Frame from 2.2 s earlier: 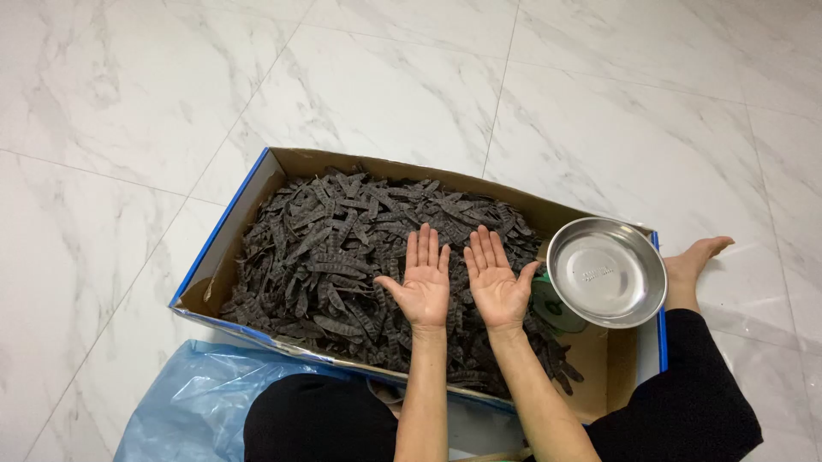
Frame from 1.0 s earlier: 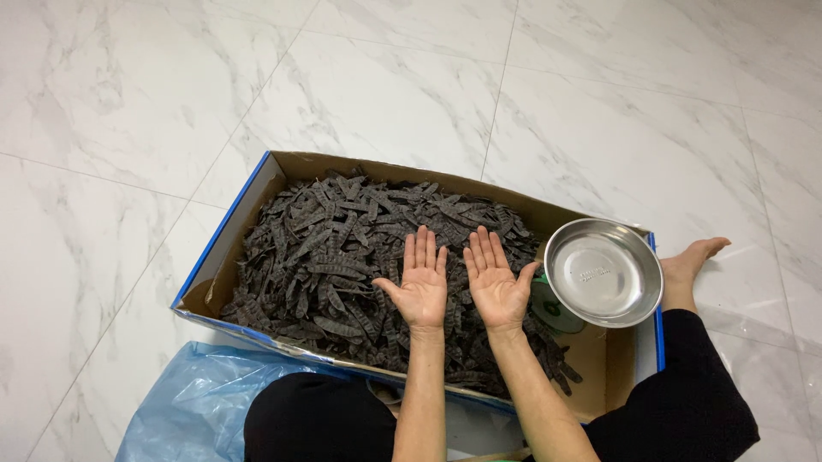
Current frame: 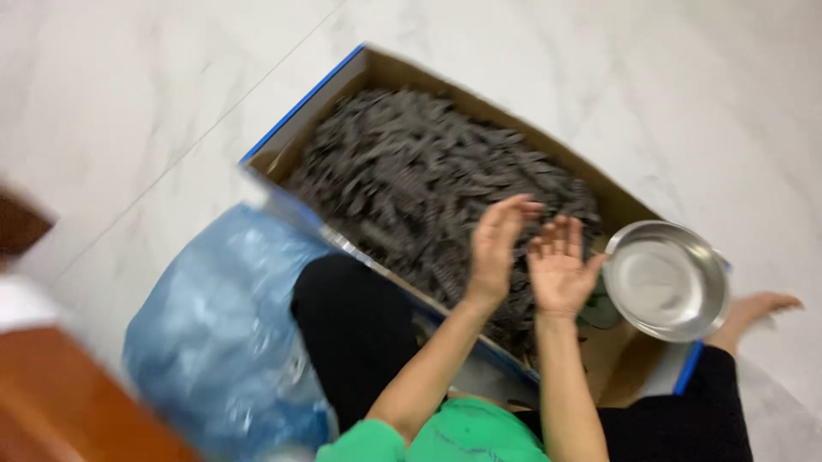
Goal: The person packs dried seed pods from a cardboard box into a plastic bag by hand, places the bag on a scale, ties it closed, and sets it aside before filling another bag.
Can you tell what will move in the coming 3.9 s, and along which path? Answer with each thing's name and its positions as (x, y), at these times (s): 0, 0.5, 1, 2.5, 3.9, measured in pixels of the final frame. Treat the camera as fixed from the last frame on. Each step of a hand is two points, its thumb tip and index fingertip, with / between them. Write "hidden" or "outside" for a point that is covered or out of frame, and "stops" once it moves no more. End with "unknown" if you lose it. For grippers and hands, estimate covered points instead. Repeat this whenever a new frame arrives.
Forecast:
clear plastic bag: hidden hidden hidden (508, 267) (514, 194)
left hand: (513, 212)/(529, 197) (295, 257)/(303, 264) (328, 278)/(304, 265) (484, 264)/(511, 248) (471, 194)/(465, 184)
right hand: (612, 255)/(574, 221) (561, 241)/(539, 232) (539, 254)/(522, 247) (522, 245)/(537, 208) (522, 268)/(589, 247)

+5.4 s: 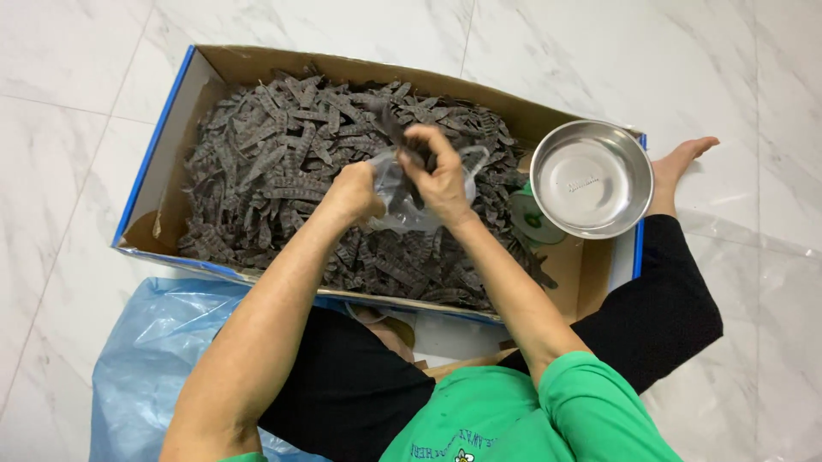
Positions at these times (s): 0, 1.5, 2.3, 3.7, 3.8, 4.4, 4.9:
clear plastic bag: (417, 195) (414, 191) (419, 188) (408, 186) (415, 186) (400, 152) (394, 160)
left hand: (375, 212)/(377, 189) (374, 208)/(370, 176) (371, 209)/(365, 178) (384, 200)/(371, 159) (383, 193)/(375, 154) (391, 166)/(375, 124) (384, 175)/(361, 137)
right hand: (396, 152)/(399, 137) (454, 283)/(485, 242) (493, 258)/(513, 233) (425, 196)/(426, 174) (470, 182)/(474, 163) (417, 249)/(457, 195) (448, 229)/(454, 211)

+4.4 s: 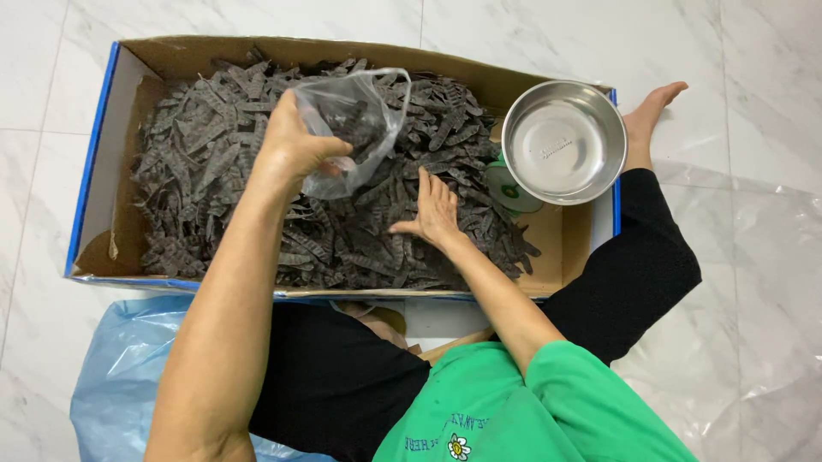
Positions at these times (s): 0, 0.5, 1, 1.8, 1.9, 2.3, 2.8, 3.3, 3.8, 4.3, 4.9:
clear plastic bag: (352, 131) (348, 140) (349, 141) (348, 129) (343, 129) (342, 142) (360, 139) (362, 154) (363, 157) (360, 162) (353, 167)
handful of dried seed pods: hidden hidden (426, 161) (339, 136) (333, 138) hidden hidden hidden hidden hidden hidden
left hand: (344, 149)/(320, 103) (339, 159)/(307, 119) (336, 160)/(304, 121) (332, 180)/(297, 114) (331, 181)/(301, 121) (314, 162)/(288, 121) (347, 140)/(314, 76) (337, 159)/(317, 125) (335, 164)/(313, 125) (331, 168)/(312, 132) (332, 176)/(319, 136)
right hand: (392, 230)/(426, 168) (420, 205)/(425, 185) (438, 160)/(431, 148) (338, 133)/(328, 120) (329, 143)/(324, 111) (407, 194)/(410, 167) (404, 233)/(389, 197) (415, 203)/(416, 191) (414, 248)/(394, 196) (432, 229)/(415, 214) (393, 166)/(390, 158)

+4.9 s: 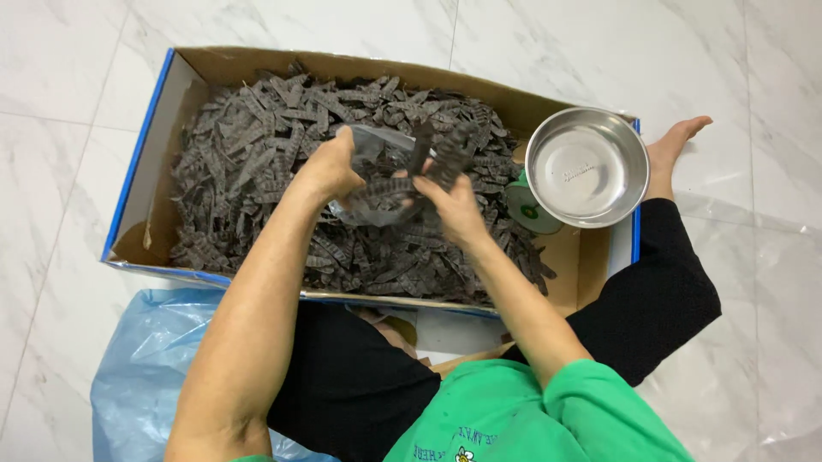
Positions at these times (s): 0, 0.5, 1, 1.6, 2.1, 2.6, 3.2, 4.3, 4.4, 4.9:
handful of dried seed pods: (430, 164) (405, 147) (385, 180) hidden hidden hidden hidden hidden hidden hidden
right hand: (417, 180)/(414, 173) (387, 150)/(388, 141) (396, 196)/(391, 152) (418, 276)/(432, 217) (436, 262)/(443, 223) (428, 260)/(450, 220) (484, 244)/(487, 219) (429, 285)/(411, 244) (424, 293)/(397, 242) (438, 258)/(425, 249)

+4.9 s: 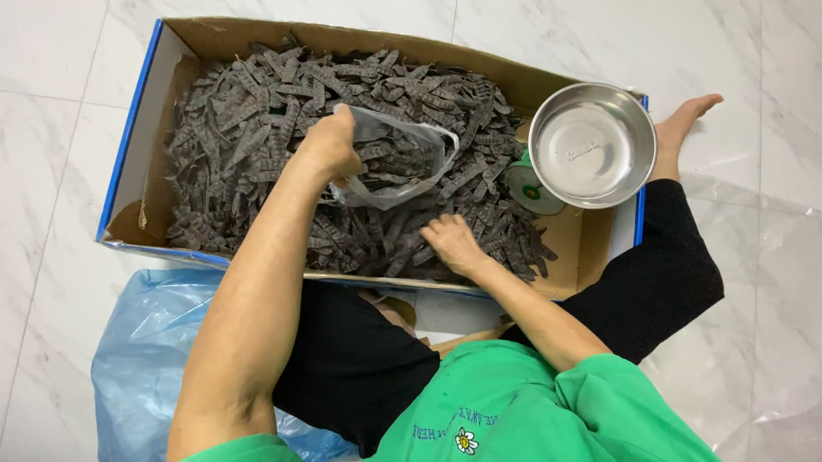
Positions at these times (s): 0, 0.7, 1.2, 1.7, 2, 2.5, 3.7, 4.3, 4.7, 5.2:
right hand: (439, 241)/(426, 231) (464, 224)/(477, 185) (479, 243)/(481, 214) (438, 240)/(438, 179) (448, 230)/(443, 203) (439, 195)/(447, 180) (408, 274)/(386, 225) (430, 256)/(419, 238) (463, 203)/(471, 181) (439, 217)/(461, 185)

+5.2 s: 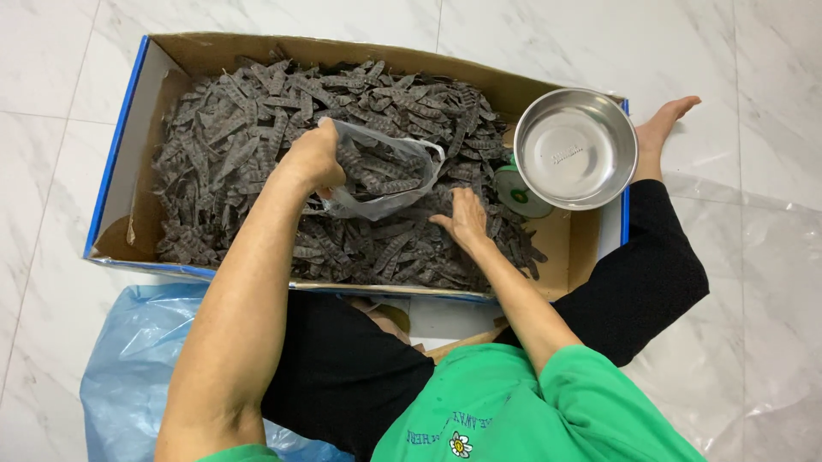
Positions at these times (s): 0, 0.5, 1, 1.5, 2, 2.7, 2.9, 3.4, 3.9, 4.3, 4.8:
handful of dried seed pods: hidden hidden (501, 183) (410, 126) (374, 165) hidden hidden hidden hidden hidden hidden
right hand: (431, 222)/(452, 189) (448, 217)/(464, 194) (486, 187)/(495, 178) (399, 117)/(407, 107) (365, 180)/(377, 157) (433, 220)/(433, 210) (414, 266)/(399, 232) (411, 252)/(405, 245) (420, 227)/(444, 191) (432, 215)/(438, 202) (482, 200)/(480, 194)

